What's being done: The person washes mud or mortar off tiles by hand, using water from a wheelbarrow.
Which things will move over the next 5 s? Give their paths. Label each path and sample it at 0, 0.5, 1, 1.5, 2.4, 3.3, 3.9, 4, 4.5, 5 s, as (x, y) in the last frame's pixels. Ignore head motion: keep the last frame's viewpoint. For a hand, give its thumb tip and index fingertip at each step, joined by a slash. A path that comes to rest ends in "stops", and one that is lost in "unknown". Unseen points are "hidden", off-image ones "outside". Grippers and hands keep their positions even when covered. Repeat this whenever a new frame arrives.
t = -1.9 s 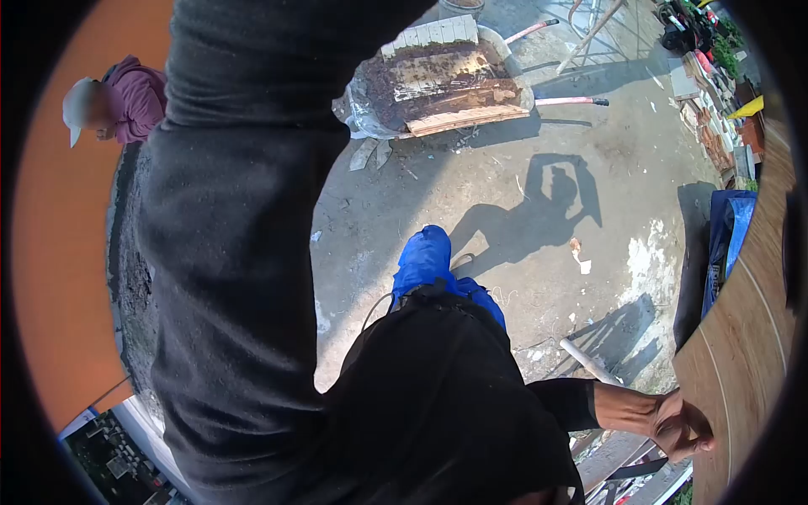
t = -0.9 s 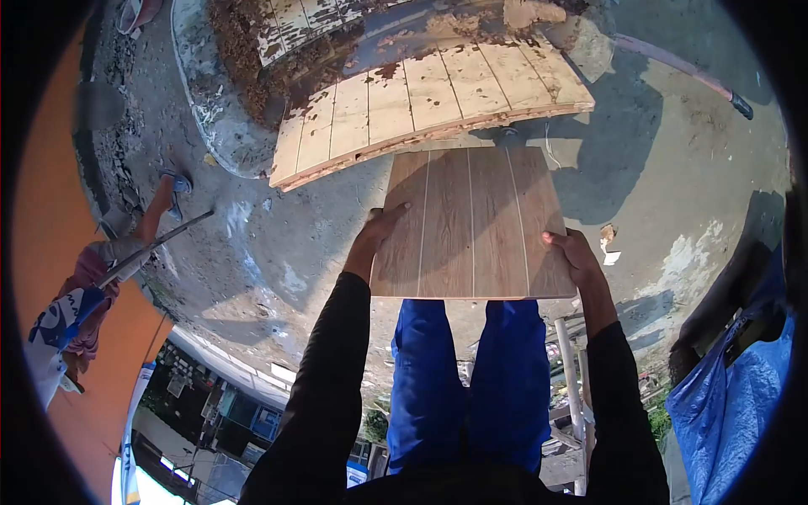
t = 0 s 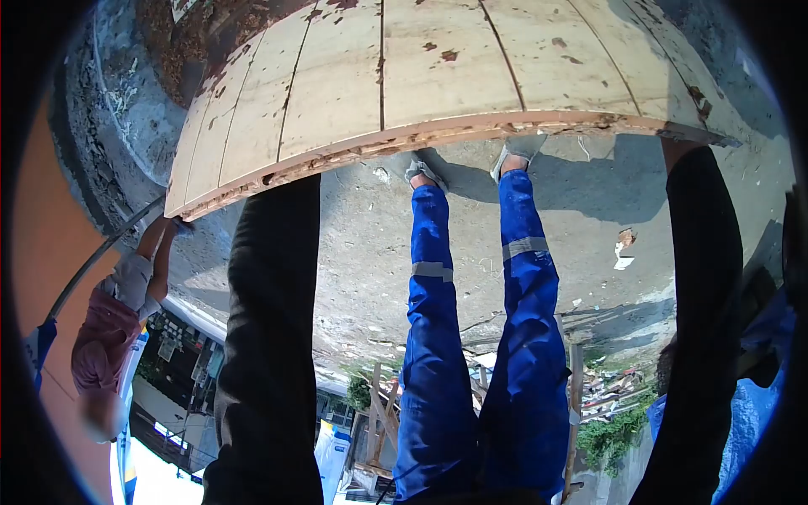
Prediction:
left hand: (362, 79)/(346, 89) (344, 83)/(339, 94) (330, 78)/(335, 87) (371, 196)/(372, 178) unknown
right hand: (625, 43)/(615, 44) (637, 48)/(623, 48) (641, 49)/(624, 47) (626, 194)/(618, 186) unknown

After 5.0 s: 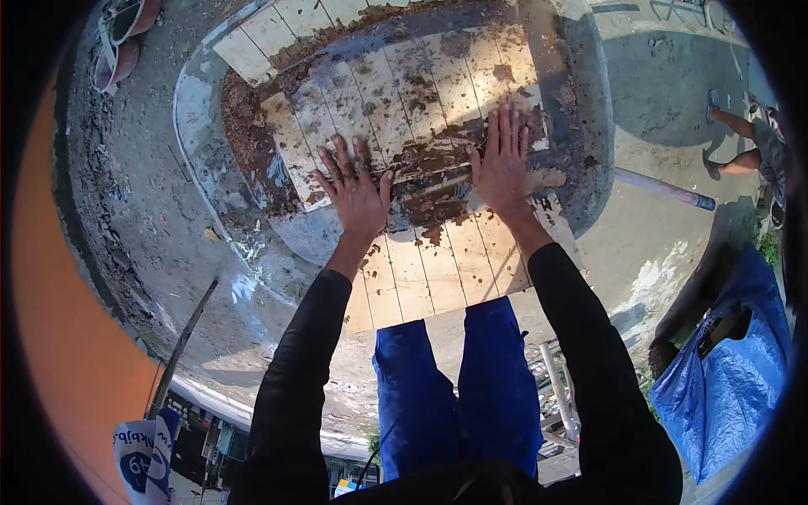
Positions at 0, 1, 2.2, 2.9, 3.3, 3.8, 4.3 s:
left hand: (389, 170)/(362, 137) (376, 94)/(340, 69) (370, 97)/(343, 70) stops
right hand: (467, 151)/(484, 115) (449, 145)/(455, 104) (496, 150)/(531, 116) (531, 122)/(534, 112) (530, 115)/(530, 109) (480, 142)/(481, 135) (488, 127)/(490, 118)

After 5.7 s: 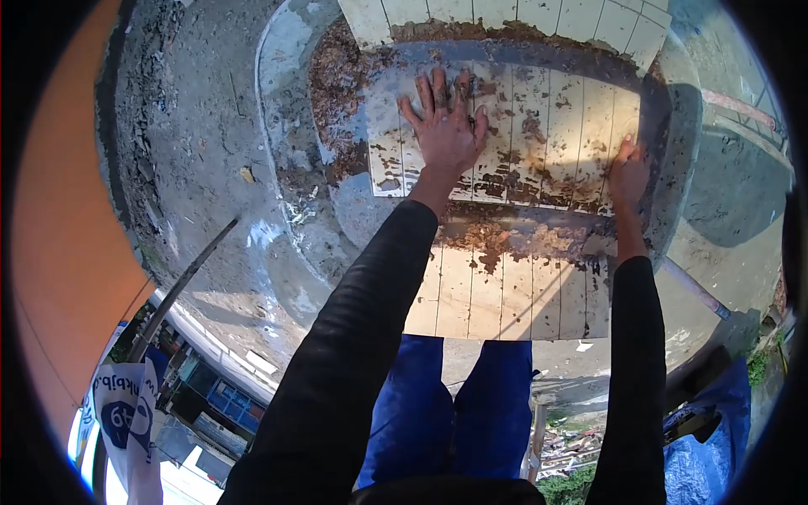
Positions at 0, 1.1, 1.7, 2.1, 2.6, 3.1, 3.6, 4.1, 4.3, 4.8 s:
stack of mud-speckled cream grooved tiles: (508, 136) (506, 137) (506, 159) (502, 169) (502, 218) (549, 437) outside outside (516, 475) (517, 450)
left hand: (475, 111)/(454, 72) (388, 134)/(374, 157) (379, 140)/(365, 160) (370, 144)/(366, 172) (348, 174)/(356, 185) (281, 195)/(302, 202) (657, 465)/(673, 407) (412, 482)/(420, 441) (301, 403)/(294, 389) (304, 426)/(303, 417)
right hand: (627, 138)/(637, 139) (620, 162)/(629, 175) (632, 176)/(634, 202) (627, 196)/(621, 212) (646, 281)/(631, 283) outside unknown

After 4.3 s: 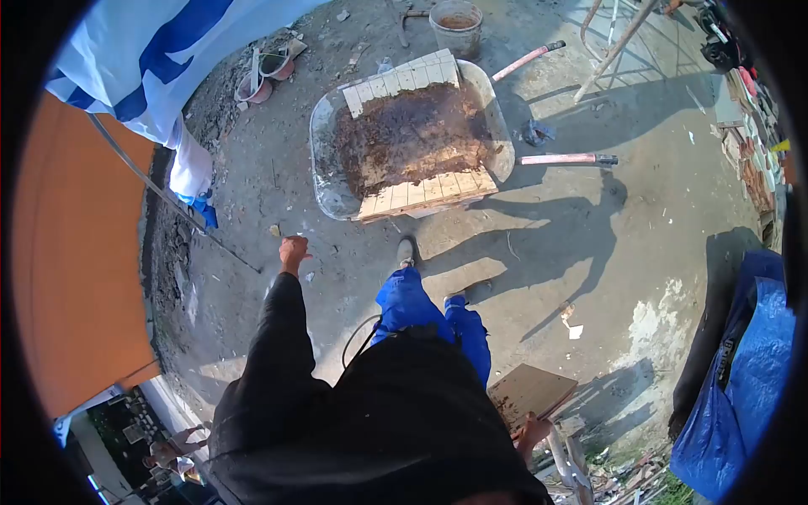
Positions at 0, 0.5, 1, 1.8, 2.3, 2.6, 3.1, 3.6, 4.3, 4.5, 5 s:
stack of mud-speckled cream grooved tiles: (528, 398) (513, 366) (463, 329) (352, 262) (344, 254) (349, 241) (356, 233) (356, 224) (345, 233) (337, 226) (331, 216)
left hand: (305, 241)/(302, 243) (295, 324)/(295, 326) (296, 333)/(301, 332) (355, 282)/(374, 283) (335, 259)/(339, 261) (342, 243)/(346, 248) (344, 227)/(348, 231) (335, 208)/(341, 213) (320, 217)/(328, 217) (312, 208)/(321, 208) (311, 186)/(319, 186)
right hand: (530, 413)/(537, 418) (510, 402)/(520, 403) (474, 343)/(483, 337) (347, 273)/(354, 271) (339, 266)/(343, 269) (340, 245)/(343, 249) (354, 241)/(381, 237) (367, 227)/(382, 217) (351, 242)/(359, 238) (342, 237)/(351, 234) (343, 221)/(355, 216)

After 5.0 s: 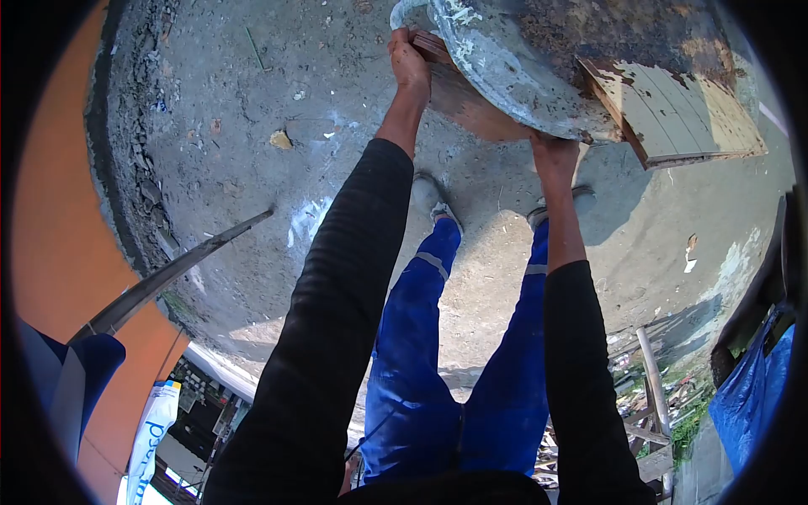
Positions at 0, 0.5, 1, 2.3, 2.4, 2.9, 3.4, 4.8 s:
left hand: (394, 28)/(416, 28) (417, 16)/(433, 33) (431, 16)/(446, 28) (569, 18)/(530, 28) (564, 16)/(539, 24) unknown
right hand: (522, 126)/(543, 113) (529, 137)/(552, 127) (538, 139)/(554, 137) (701, 23)/(708, 41) (700, 23)/(707, 42) unknown

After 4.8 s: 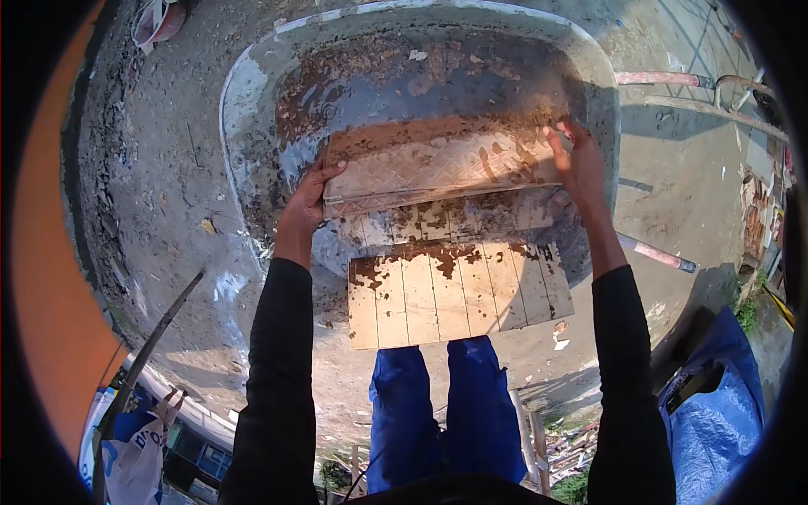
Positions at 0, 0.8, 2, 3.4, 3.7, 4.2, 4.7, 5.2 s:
stack of cream grooved tiles with brown backs: (444, 164) (449, 149) (277, 381) (224, 235) (233, 229) (240, 232) (218, 248) (232, 248)
left hand: (345, 162)/(344, 150) (349, 156)/(341, 165) (207, 331)/(222, 318) (243, 372)/(233, 363) (243, 363)/(232, 352) (254, 365)/(244, 355) (261, 370)/(250, 361) (255, 372)/(245, 365)
right hand: (543, 141)/(561, 128) (558, 150)/(568, 155) (257, 461)/(269, 450) (231, 262)/(236, 253) (238, 249)/(244, 235) (238, 232)/(241, 212) (224, 266)/(219, 250) (235, 255)/(235, 244)

